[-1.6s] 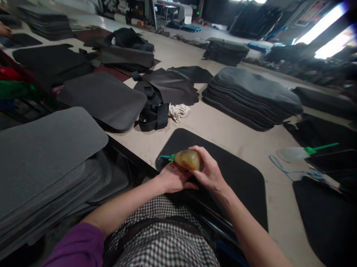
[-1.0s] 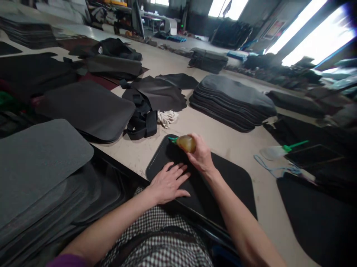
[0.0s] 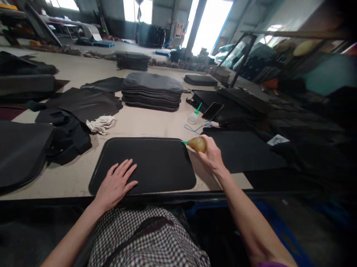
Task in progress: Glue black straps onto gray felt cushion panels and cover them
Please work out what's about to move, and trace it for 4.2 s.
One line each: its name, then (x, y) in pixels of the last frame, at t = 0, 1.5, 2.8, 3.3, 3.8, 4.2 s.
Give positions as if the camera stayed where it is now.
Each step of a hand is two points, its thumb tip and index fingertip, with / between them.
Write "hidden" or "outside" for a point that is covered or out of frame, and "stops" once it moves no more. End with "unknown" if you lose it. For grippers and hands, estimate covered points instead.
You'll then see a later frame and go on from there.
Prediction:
amber glue bottle with green nozzle: (197, 145) (156, 188) hidden hidden hidden hidden
left hand: (136, 183)/(138, 166) (110, 162)/(123, 154) (82, 179)/(79, 166) outside outside outside
right hand: (196, 149)/(198, 137) (148, 204)/(153, 187) unknown

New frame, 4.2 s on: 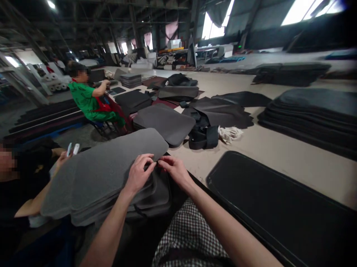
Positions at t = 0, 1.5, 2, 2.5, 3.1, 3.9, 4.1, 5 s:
gray felt panel: (106, 169) hidden hidden outside outside outside outside outside
right hand: (158, 161)/(157, 161) (158, 163)/(160, 165) (243, 158)/(209, 172) outside outside outside outside outside

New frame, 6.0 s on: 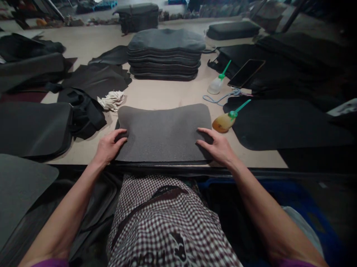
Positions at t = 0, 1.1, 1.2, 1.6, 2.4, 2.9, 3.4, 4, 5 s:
left hand: (126, 138)/(126, 131) (122, 139)/(120, 132) (122, 139)/(120, 132) (120, 139)/(119, 131) (121, 139)/(116, 127) (120, 140)/(115, 127) (118, 140)/(114, 128) (171, 151)/(168, 133) (149, 141)/(147, 128)
right hand: (199, 141)/(198, 129) (198, 142)/(197, 132) (197, 143)/(196, 132) (195, 146)/(189, 137) (195, 148)/(187, 144) (195, 148)/(187, 144) (195, 148)/(187, 144) (196, 147)/(187, 144) (169, 147)/(172, 135)

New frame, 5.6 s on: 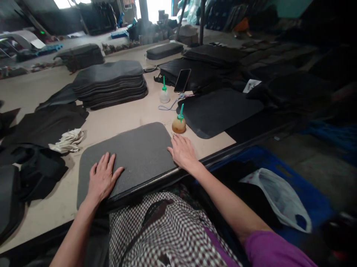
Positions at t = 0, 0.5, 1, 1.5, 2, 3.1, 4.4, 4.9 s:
amber glue bottle with green nozzle: (179, 125) (179, 125) (179, 125) (173, 120) (132, 140) (92, 170) (90, 153) (92, 167)
right hand: (168, 148)/(168, 139) (167, 172)/(165, 172) (177, 133)/(188, 122) (167, 122)/(175, 110) (123, 145)/(127, 134) (82, 178)/(83, 162) (80, 161)/(83, 146) (77, 176)/(85, 160)

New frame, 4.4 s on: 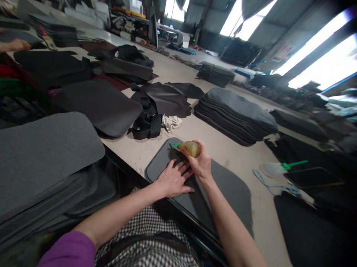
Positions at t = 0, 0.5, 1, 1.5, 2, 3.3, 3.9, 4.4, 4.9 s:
amber glue bottle with green nozzle: (189, 149) (185, 162) (185, 165) (194, 143) (212, 152) (298, 225) (184, 186) (251, 237) outside
left hand: (196, 191)/(195, 171) (193, 190)/(192, 173) (195, 191)/(194, 172) (196, 178)/(194, 160) (195, 177)/(193, 161) (185, 163)/(187, 158) (159, 170)/(158, 167) (157, 169)/(156, 165) (156, 167)/(154, 164)
right hand: (185, 150)/(192, 142) (182, 162)/(189, 154) (184, 164)/(188, 156) (190, 145)/(196, 136) (208, 153)/(214, 144) (296, 224)/(301, 211) (176, 188)/(183, 173) (244, 240)/(246, 218) outside

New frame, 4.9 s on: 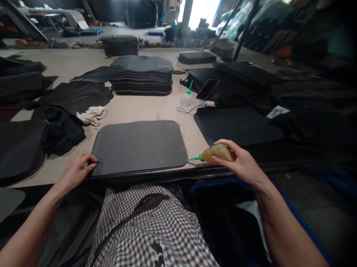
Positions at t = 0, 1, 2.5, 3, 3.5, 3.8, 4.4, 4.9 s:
amber glue bottle with green nozzle: (216, 154) (215, 148) hidden (186, 118) stops
black strap: hidden hidden hidden (52, 113) (159, 164) (172, 167) (165, 150) (162, 143)
left hand: (95, 162)/(94, 162) (154, 155)/(154, 143) (70, 125)/(64, 120) (48, 108)/(37, 105) (153, 176)/(152, 159) (152, 167)/(155, 165) (158, 125)/(155, 129) (158, 122)/(157, 121)
right hand: (212, 158)/(214, 144) (215, 147)/(217, 138) unknown

